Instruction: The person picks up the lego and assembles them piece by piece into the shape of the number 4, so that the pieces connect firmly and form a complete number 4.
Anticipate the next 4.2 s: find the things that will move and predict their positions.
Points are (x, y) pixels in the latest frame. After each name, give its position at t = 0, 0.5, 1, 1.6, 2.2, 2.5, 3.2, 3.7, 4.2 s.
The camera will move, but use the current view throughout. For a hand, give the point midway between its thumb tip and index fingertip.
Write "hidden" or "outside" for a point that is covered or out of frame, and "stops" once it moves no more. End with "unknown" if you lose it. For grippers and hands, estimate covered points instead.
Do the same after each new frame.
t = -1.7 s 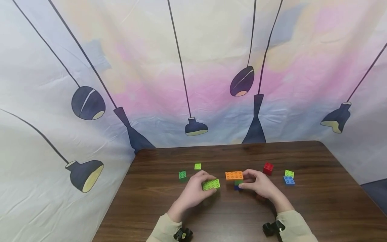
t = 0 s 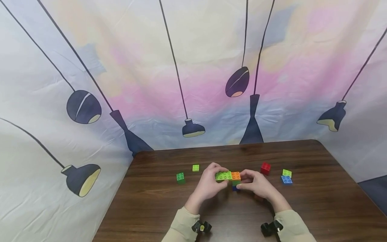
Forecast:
left hand: (224, 178) (225, 177) (225, 177) (225, 176) (225, 177) (225, 177) (225, 177) (225, 177) (212, 171)

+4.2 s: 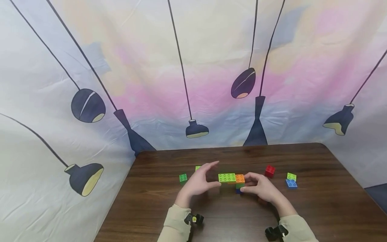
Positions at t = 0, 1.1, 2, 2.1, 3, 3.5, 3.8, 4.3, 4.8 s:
small lime green lego brick: (198, 168) (202, 174) (207, 174) (211, 174) (218, 183) (223, 184) stops
left hand: (216, 173) (200, 173) (205, 173) (208, 174) (215, 183) (216, 180) stops

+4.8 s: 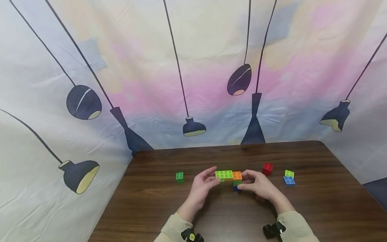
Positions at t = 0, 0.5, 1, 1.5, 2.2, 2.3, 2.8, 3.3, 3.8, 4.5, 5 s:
right hand: (233, 183) (234, 183) (233, 183) (233, 183) (233, 183) (233, 183) (233, 183) (233, 183) (235, 178) (277, 163) (292, 168)

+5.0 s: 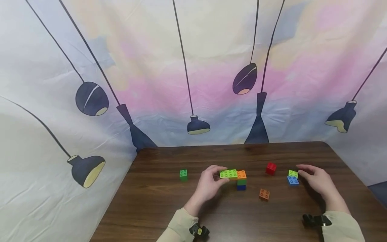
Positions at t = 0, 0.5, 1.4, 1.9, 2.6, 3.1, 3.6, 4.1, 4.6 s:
small lime green lego brick: (293, 173) (292, 173) (293, 172) (294, 172) (298, 172) (300, 161) (282, 155) (263, 160) (253, 164)
right hand: (295, 168) (294, 170) (293, 170) (294, 172) (298, 173) (299, 162) (279, 156) (259, 160) (249, 165)

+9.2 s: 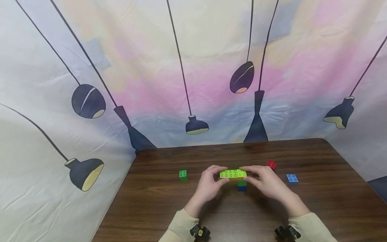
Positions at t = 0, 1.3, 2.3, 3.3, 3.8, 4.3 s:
left hand: (224, 175) (224, 175) (224, 175) (182, 164) (181, 174) (180, 176)

